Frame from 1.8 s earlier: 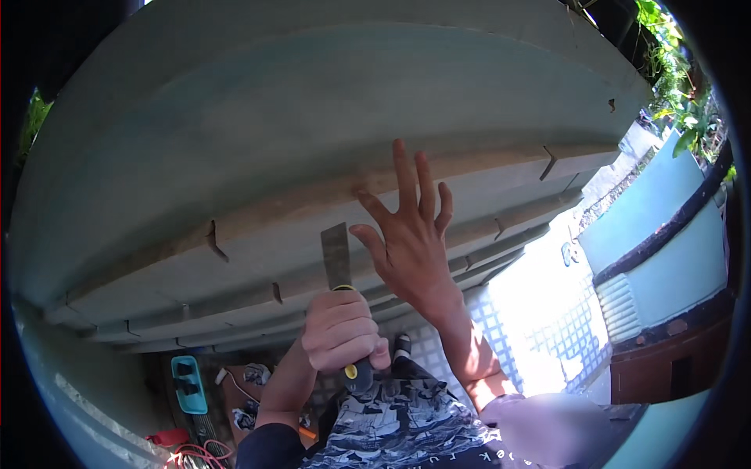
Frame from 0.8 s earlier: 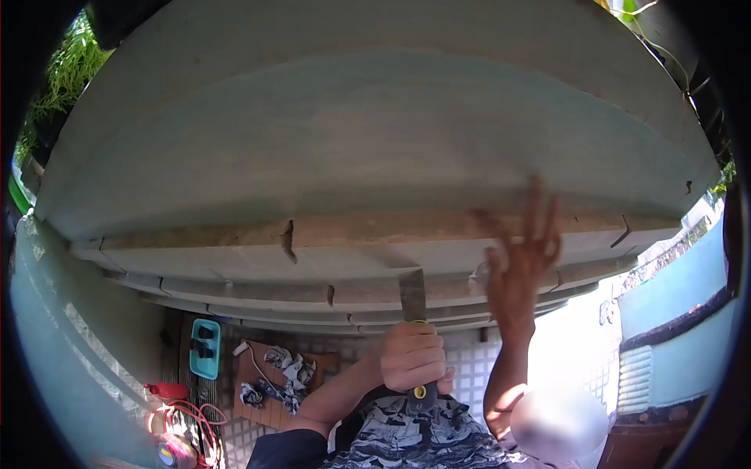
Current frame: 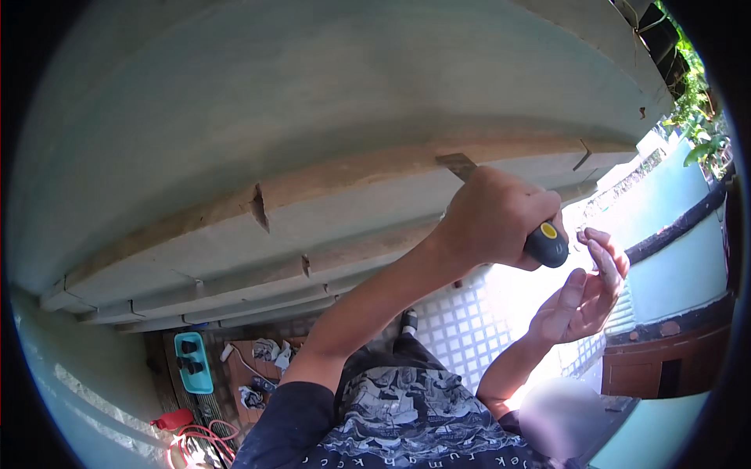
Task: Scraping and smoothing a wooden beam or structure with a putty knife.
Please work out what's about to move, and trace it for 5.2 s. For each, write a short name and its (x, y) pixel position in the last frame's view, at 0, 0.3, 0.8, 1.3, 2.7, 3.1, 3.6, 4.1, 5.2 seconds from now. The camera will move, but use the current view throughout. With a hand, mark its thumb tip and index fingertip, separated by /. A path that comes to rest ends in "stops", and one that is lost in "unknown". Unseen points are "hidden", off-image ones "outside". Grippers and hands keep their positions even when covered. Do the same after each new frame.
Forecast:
putty knife with black and yellow handle: (503, 205) (519, 210) (520, 207) (515, 204) (499, 189) (505, 206) (508, 207) (501, 198) (490, 201)
left hand: (541, 248)/(544, 237) (560, 238)/(561, 220) (559, 241)/(562, 217) (555, 233)/(555, 214) (537, 220)/(539, 206) (547, 241)/(555, 224) (552, 239)/(553, 221) (541, 229)/(547, 212) (537, 230)/(537, 221)
right hand: (577, 268)/(591, 245) (582, 252)/(604, 246) (600, 254)/(604, 242) (588, 244)/(589, 232) (632, 211)/(561, 127) (613, 175)/(575, 140) (670, 298)/(647, 204) (657, 240)/(584, 178) (582, 217)/(582, 176)

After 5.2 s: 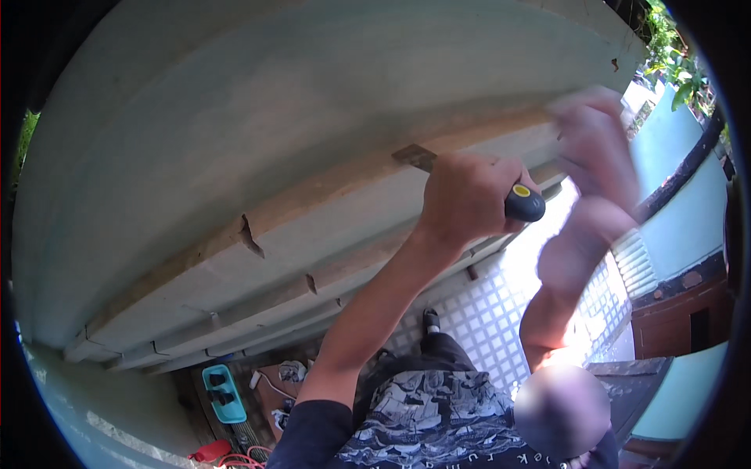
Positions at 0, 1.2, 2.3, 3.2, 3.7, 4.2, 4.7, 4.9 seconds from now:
putty knife with black and yellow handle: (469, 182) (501, 189) (497, 194) (491, 176) (492, 179) (489, 190) (491, 175) (479, 192)
left hand: (524, 203)/(521, 194) (551, 212)/(552, 199) (547, 215)/(547, 201) (535, 195)/(535, 188) (538, 202)/(539, 191) (543, 211)/(536, 199) (532, 201)/(528, 188) (523, 216)/(523, 202)
right hand: (553, 178)/(550, 135) (646, 228)/(649, 171) (699, 264)/(637, 148) (683, 387)/(652, 264) unknown

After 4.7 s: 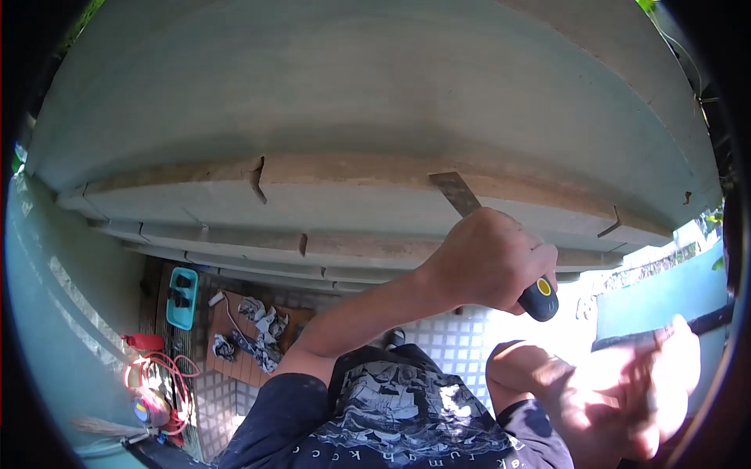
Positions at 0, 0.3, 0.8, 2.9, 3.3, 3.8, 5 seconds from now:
putty knife with black and yellow handle: (495, 243) (475, 253) (478, 247) (502, 256) (505, 252) (502, 265) (460, 226)
left hand: (523, 287)/(524, 274) (506, 296)/(511, 285) (504, 300)/(511, 288) (540, 311)/(543, 289) (539, 299)/(543, 277) (546, 316)/(544, 296) (497, 270)/(500, 257)
right hand: (567, 272)/(559, 242) (555, 292)/(557, 267) outside/(638, 436) (486, 404)/(704, 214) outside/(720, 248) unknown

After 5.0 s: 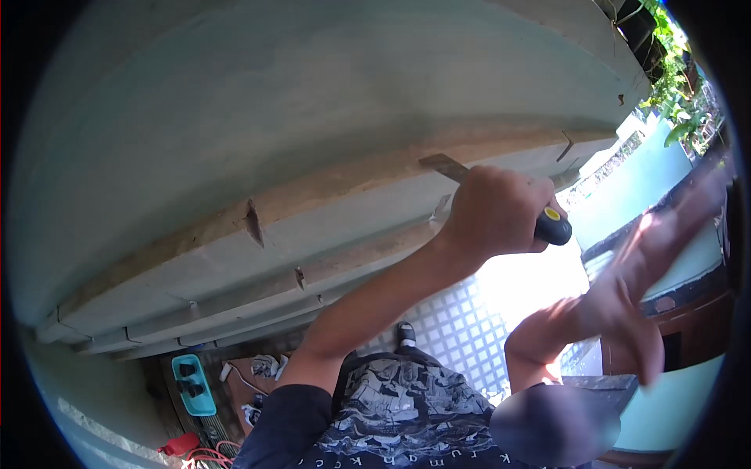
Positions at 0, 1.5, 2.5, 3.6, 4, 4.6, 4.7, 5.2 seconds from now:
putty knife with black and yellow handle: (498, 197) (484, 305) (524, 259) (529, 198) (545, 219) (531, 209) (539, 218) (518, 205)
left hand: (539, 225)/(543, 212) (515, 356)/(516, 312) (348, 228)/(336, 192) (413, 197)/(410, 170) stops
right hand: outside/(603, 466) (467, 326)/(461, 304) (546, 276)/(513, 262) (538, 194)/(530, 214) (580, 220)/(554, 246) (555, 206)/(537, 226) (572, 225)/(547, 241) (546, 209)/(538, 233)

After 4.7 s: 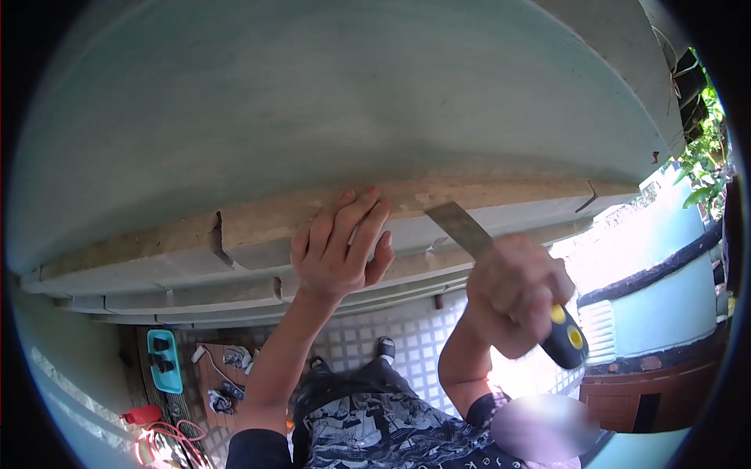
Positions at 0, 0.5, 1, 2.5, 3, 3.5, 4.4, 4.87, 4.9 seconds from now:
putty knife with black and yellow handle: (509, 281) (487, 261) (510, 285) (493, 270) (515, 259) (516, 221) (512, 212) (504, 215) (499, 215)
left hand: (380, 231)/(379, 203) (378, 229)/(378, 200) (380, 232)/(378, 206) (532, 302)/(546, 279) (553, 275)/(551, 262) (568, 227)/(556, 217) (536, 222)/(537, 205) (542, 221)/(539, 211) (538, 221)/(532, 212)
right hand: (546, 301)/(517, 306) (518, 272)/(507, 297) (524, 293)/(508, 300) (490, 287)/(516, 239) (575, 348)/(602, 275) (610, 233)/(599, 190) (655, 223)/(613, 126) (668, 266)/(637, 189) (636, 248)/(610, 182)

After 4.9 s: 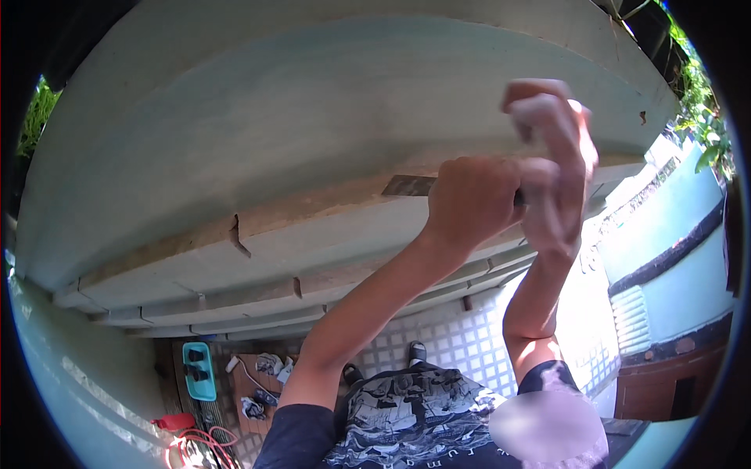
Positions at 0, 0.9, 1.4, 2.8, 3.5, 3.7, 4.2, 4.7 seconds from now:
putty knife with black and yellow handle: (465, 191) (474, 218) (430, 226) (445, 236) (457, 226) (456, 234) (445, 248) (434, 248)
left hand: (519, 197)/(510, 189) (514, 237)/(514, 227) (489, 249)/(492, 243) (488, 256)/(492, 248) (498, 265)/(500, 253) (491, 269)/(492, 260) (480, 286)/(486, 277) (454, 290)/(455, 281)
right hand: (580, 190)/(559, 140) (696, 324)/(644, 191) (527, 308)/(529, 211) (505, 308)/(516, 252) (632, 340)/(624, 290) (559, 287)/(579, 259) outside/(610, 395) outside/(551, 455)

